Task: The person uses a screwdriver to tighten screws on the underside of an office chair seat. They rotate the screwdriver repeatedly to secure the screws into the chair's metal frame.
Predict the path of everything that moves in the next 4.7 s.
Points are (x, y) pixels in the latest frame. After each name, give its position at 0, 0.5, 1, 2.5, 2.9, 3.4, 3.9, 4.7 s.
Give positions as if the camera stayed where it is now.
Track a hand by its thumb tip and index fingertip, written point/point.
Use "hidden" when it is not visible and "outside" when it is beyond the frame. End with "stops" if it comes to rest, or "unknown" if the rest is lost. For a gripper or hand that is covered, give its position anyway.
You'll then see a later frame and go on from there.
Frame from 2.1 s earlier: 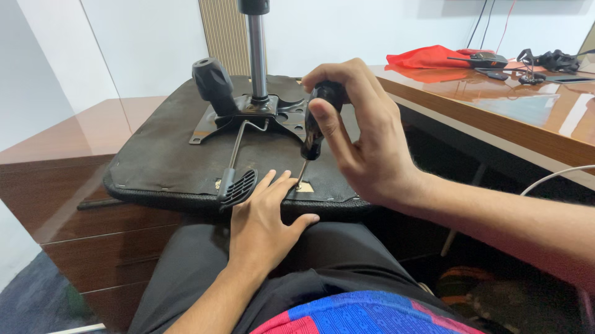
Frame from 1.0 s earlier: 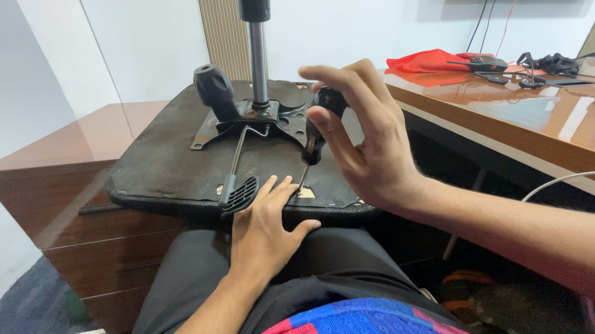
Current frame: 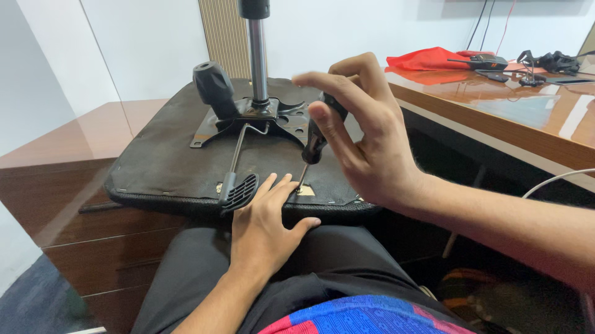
right hand: (309, 108)/(300, 83) (308, 109)/(303, 71) (320, 107)/(315, 108) (316, 127)/(310, 111) (306, 128)/(300, 76) (333, 120)/(320, 106) (311, 108)/(310, 95) (319, 103)/(316, 88)

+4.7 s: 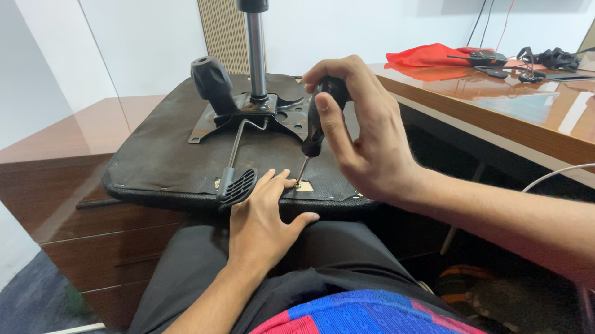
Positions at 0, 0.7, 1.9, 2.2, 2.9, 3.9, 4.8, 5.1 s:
black-handled screwdriver: (315, 132) (319, 137) (320, 138) (319, 139) (314, 130) (317, 138) (322, 144) (317, 138)
left hand: (314, 218)/(288, 183) (314, 217)/(293, 176) (314, 219)/(292, 186) (315, 218)/(292, 177) (313, 217)/(292, 178) (313, 220)/(293, 164) (315, 220)/(298, 173) (313, 221)/(296, 176)
right hand: (320, 99)/(317, 84) (333, 108)/(320, 106) (346, 104)/(325, 105) (329, 104)/(323, 104) (315, 99)/(312, 66) (317, 107)/(309, 85) (324, 110)/(321, 106) (316, 107)/(314, 75)

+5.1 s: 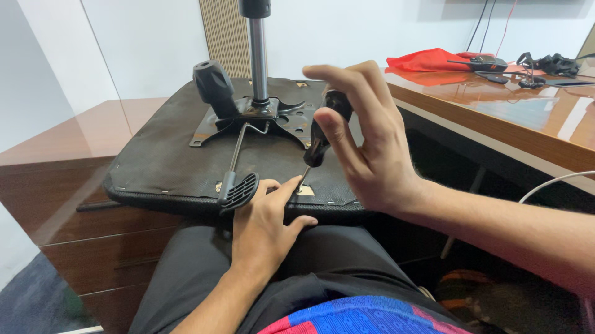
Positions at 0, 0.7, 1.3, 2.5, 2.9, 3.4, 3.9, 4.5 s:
right hand: (318, 111)/(315, 78) (347, 99)/(332, 102) (325, 96)/(321, 64) (339, 102)/(327, 80) (333, 105)/(329, 98) (325, 98)/(331, 64) (327, 99)/(328, 101) (334, 97)/(326, 72)

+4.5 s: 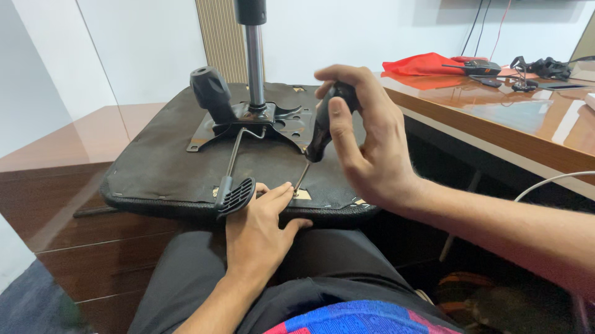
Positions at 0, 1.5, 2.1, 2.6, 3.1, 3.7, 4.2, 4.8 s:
right hand: (331, 102)/(322, 78) (321, 100)/(320, 65) (334, 94)/(333, 99) (339, 101)/(331, 72) (335, 92)/(329, 88) (342, 92)/(327, 69) (325, 95)/(319, 79) (337, 94)/(330, 90)

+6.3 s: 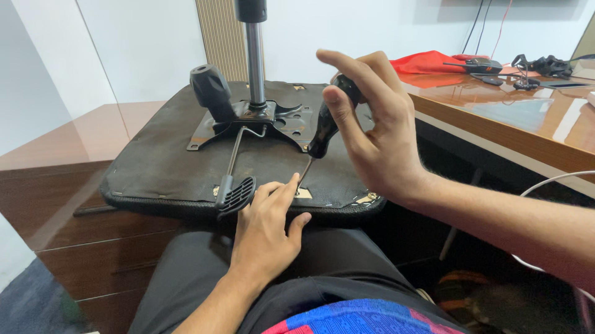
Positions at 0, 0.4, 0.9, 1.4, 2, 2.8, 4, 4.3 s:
right hand: (325, 93)/(321, 56) (338, 88)/(331, 67) (333, 87)/(332, 77) (334, 96)/(331, 64) (330, 97)/(330, 78) (349, 104)/(338, 94) (348, 97)/(332, 97) (336, 98)/(331, 97)

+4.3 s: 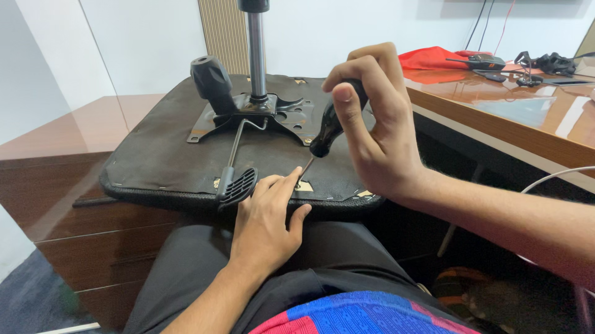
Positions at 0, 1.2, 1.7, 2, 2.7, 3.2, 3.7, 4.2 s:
right hand: (340, 93)/(334, 92) (342, 92)/(334, 94) (326, 94)/(319, 56) (339, 96)/(326, 88) (332, 90)/(321, 61) (349, 86)/(333, 87) (325, 87)/(324, 72) (346, 89)/(335, 67)

